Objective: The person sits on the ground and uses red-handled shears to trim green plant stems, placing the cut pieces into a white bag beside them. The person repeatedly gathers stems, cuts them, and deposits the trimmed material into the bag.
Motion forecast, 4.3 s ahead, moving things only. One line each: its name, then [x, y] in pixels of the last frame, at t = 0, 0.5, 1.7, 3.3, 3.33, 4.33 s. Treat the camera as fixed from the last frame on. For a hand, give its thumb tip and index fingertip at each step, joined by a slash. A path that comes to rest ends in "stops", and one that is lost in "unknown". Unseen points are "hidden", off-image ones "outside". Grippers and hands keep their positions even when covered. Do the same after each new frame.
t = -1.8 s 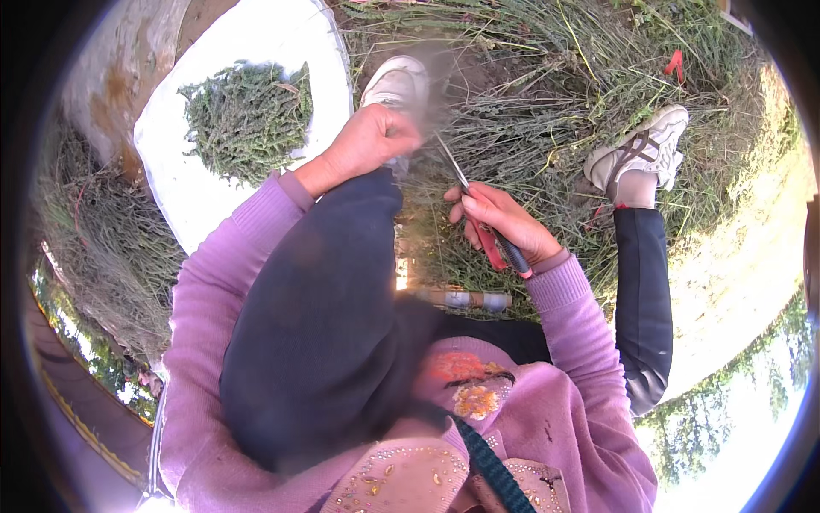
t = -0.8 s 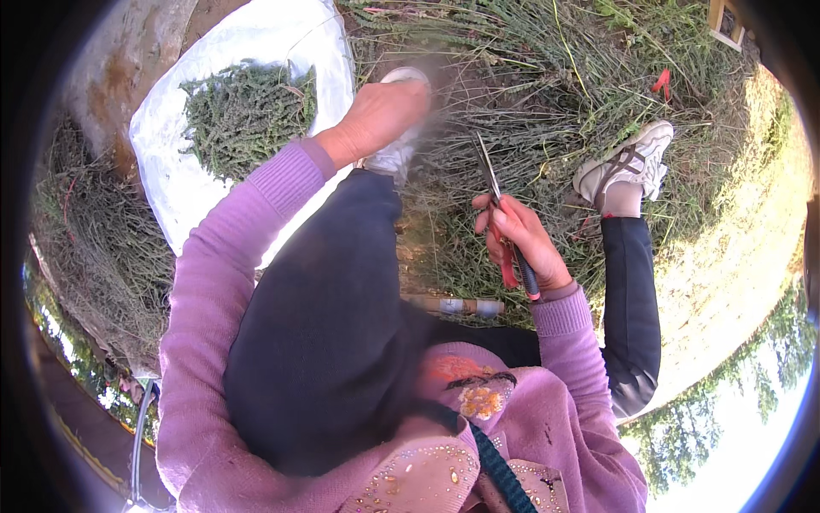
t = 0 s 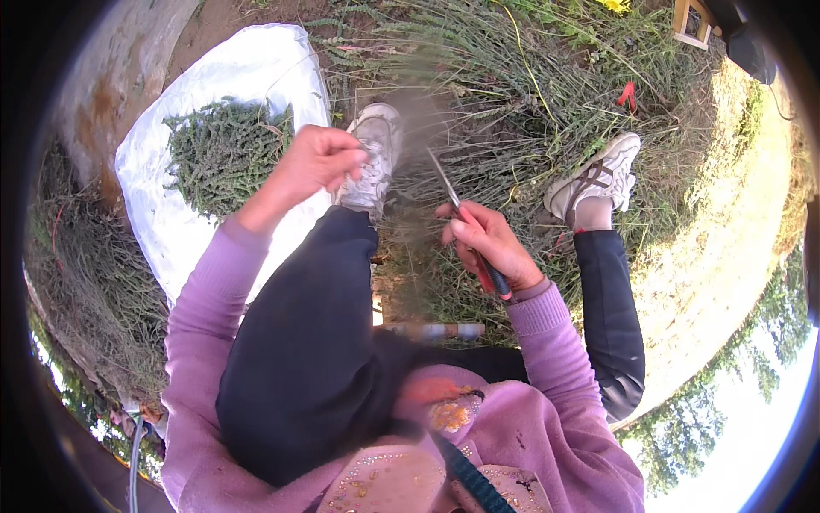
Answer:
red-handled shears: [469, 231] [544, 199] [541, 211] [513, 169] [513, 172] [518, 178]
handful of green sprigs: [365, 154] hidden hidden [401, 62] [402, 64] hidden
left hand: [363, 154]/[364, 163] [378, 73]/[388, 62] [488, 107]/[489, 100] [397, 61]/[413, 58] [404, 64]/[415, 63] [451, 87]/[441, 87]
right hand: [451, 222]/[441, 216] [538, 180]/[523, 173] [545, 194]/[521, 188] [531, 134]/[480, 147] [530, 138]/[482, 152] [519, 156]/[490, 159]

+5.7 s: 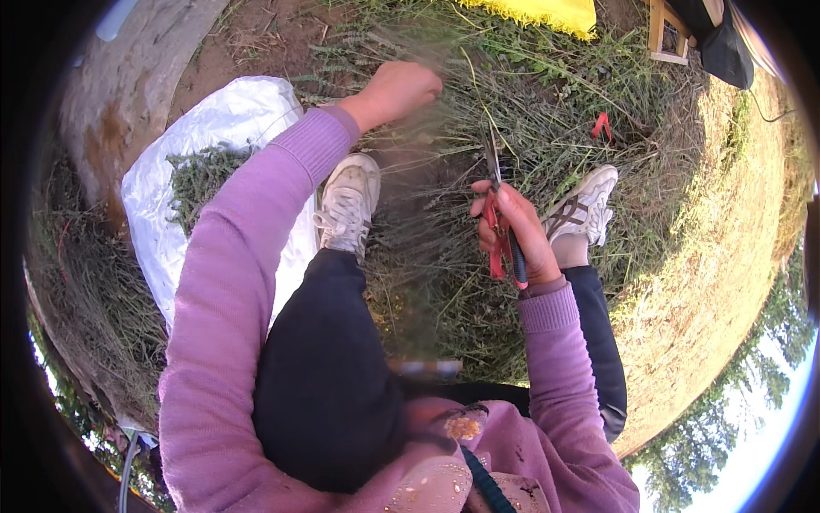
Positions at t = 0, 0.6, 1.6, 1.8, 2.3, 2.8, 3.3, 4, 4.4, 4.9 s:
red-handled shears: [498, 212] [471, 194] [482, 185] [489, 207] [496, 205] [488, 263] [481, 264] [477, 236] [487, 242] [485, 234]
handful of green sprigs: hidden [445, 107] [207, 183] hidden hidden hidden hidden hidden hidden hidden
left hand: [431, 93]/[428, 92] [447, 117]/[438, 120] [203, 180]/[206, 174] [211, 186]/[199, 170] [417, 154]/[426, 147] [433, 186]/[427, 174] [436, 206]/[431, 203] [435, 184]/[432, 181] [431, 190]/[430, 183] [399, 198]/[389, 201]
right hand: [501, 190]/[476, 187] [473, 171]/[447, 173] [477, 214]/[489, 179] [483, 232]/[493, 196] [477, 227]/[500, 192] [470, 268]/[471, 239] [475, 258]/[458, 249] [468, 223]/[455, 218] [480, 232]/[462, 227] [475, 217]/[460, 217]

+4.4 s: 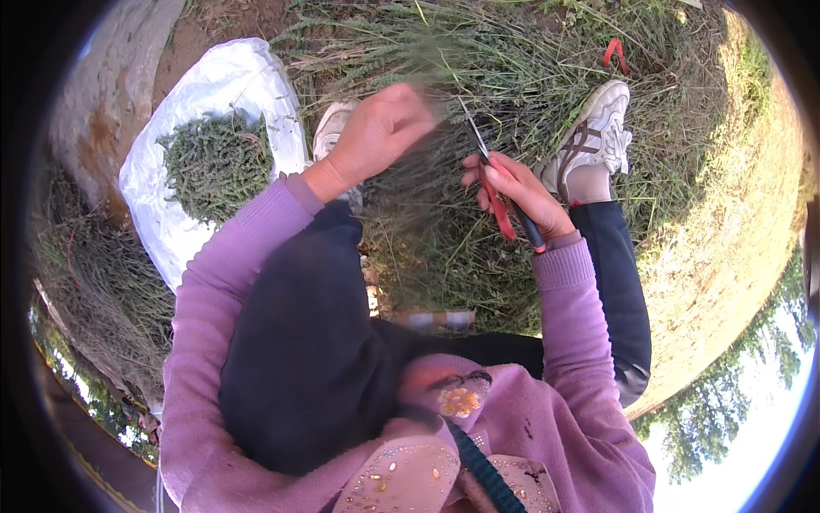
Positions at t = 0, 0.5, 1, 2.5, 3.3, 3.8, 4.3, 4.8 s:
red-handled shears: [493, 180] [491, 171] [485, 179] [491, 196] [493, 181] [498, 180] [497, 160] [464, 94]
left hand: [426, 126]/[424, 119] [391, 139]/[380, 143] [418, 124]/[414, 118] [240, 129]/[258, 125] [425, 93]/[416, 92] [355, 70]/[355, 60] [391, 43]/[390, 41] [405, 45]/[406, 51]
right hand: [483, 168]/[466, 165] [478, 153]/[463, 155] [469, 170]/[458, 167] [465, 198]/[462, 189] [486, 167]/[467, 163] [486, 161]/[471, 157] [485, 148]/[470, 140] [457, 64]/[435, 78]

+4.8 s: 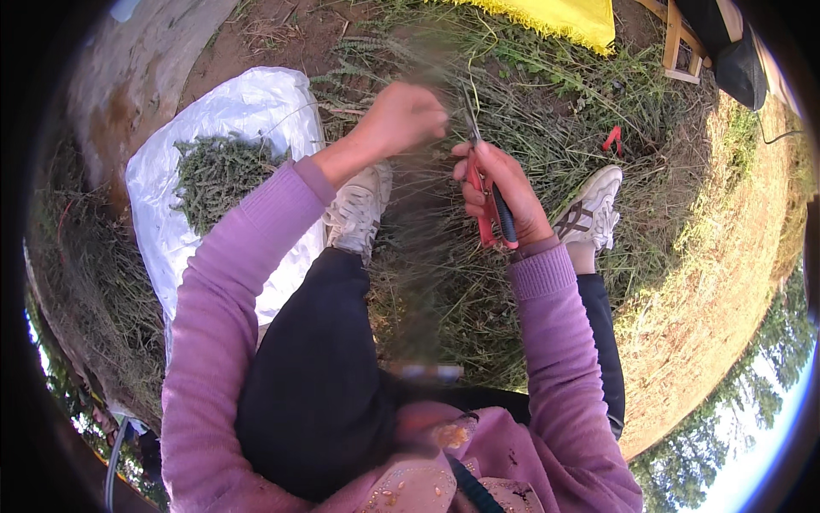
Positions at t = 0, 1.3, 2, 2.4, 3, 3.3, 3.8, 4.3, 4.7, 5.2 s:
red-handled shears: [483, 173] [465, 223] [462, 259] [495, 236] [496, 216] [487, 198] [516, 218] [480, 231] [474, 218] [541, 214]
handful of green sprigs: hidden hidden hidden hidden [448, 86] [449, 96] [396, 134] [343, 148] [302, 162] [257, 180]
left hand: [436, 116]/[435, 122] [435, 165]/[426, 176] [447, 111]/[433, 104] [457, 117]/[442, 117] [464, 104]/[450, 108] [467, 108]/[453, 105] [419, 137]/[422, 141] [446, 137]/[447, 147] [448, 168]/[445, 179] [258, 185]/[254, 166]
right hand: [483, 146]/[459, 153] [455, 204]/[441, 200] [439, 264]/[439, 243] [492, 226]/[471, 211] [502, 195]/[471, 192] [492, 173]/[461, 177] [532, 193]/[496, 189] [476, 215]/[457, 215] [463, 195]/[447, 197] [521, 225]/[540, 219]

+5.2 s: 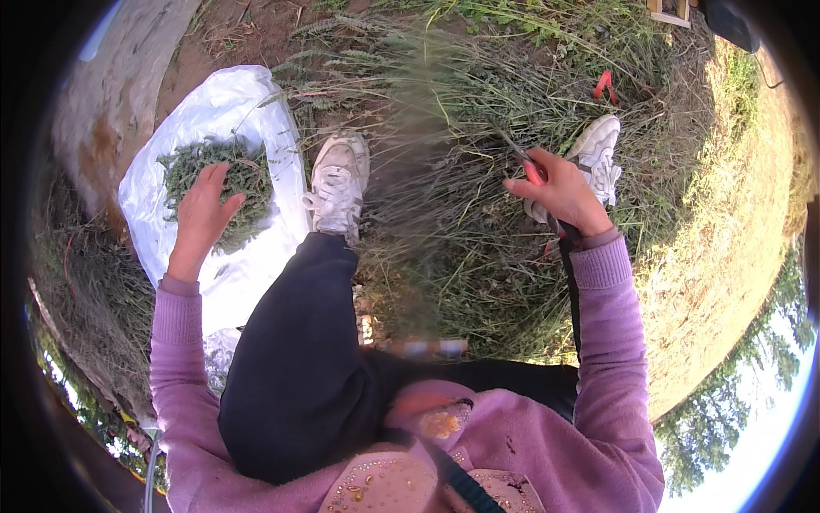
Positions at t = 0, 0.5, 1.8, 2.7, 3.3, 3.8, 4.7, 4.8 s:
red-handled shears: [532, 171] [526, 178] [545, 175] [524, 193] [511, 198] [502, 216] [489, 220] [493, 220]
left hand: [237, 182]/[231, 164] [442, 112]/[444, 106] [310, 128]/[305, 133] [415, 180]/[431, 166] [474, 104]/[463, 106] [441, 114]/[441, 118] [445, 95]/[449, 87] [446, 94]/[449, 86]
right hand: [510, 183]/[531, 175] [505, 196]/[536, 189] [525, 174]/[524, 168] [517, 225]/[537, 209] [494, 221]/[519, 209] [506, 201]/[475, 193] [466, 221]/[466, 207] [469, 224]/[468, 206]

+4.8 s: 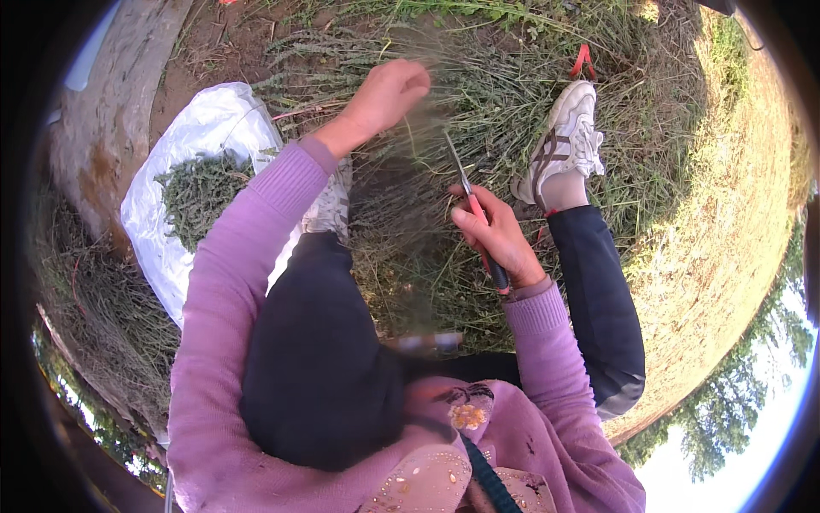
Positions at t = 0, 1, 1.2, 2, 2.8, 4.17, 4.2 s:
red-handled shears: [475, 208] [492, 151] [506, 166] [465, 183] [445, 190] [472, 170] [472, 171]
left hand: [421, 89]/[423, 80] [452, 120]/[449, 117] [387, 84]/[395, 74] [379, 95]/[375, 91] [397, 148]/[390, 147] [403, 95]/[409, 81] [402, 93]/[408, 78]
right hand: [451, 213]/[450, 197] [486, 126]/[464, 135] [500, 145]/[479, 145] [458, 170]/[440, 156] [431, 172]/[420, 171] [459, 142]/[446, 154] [458, 142]/[446, 154]

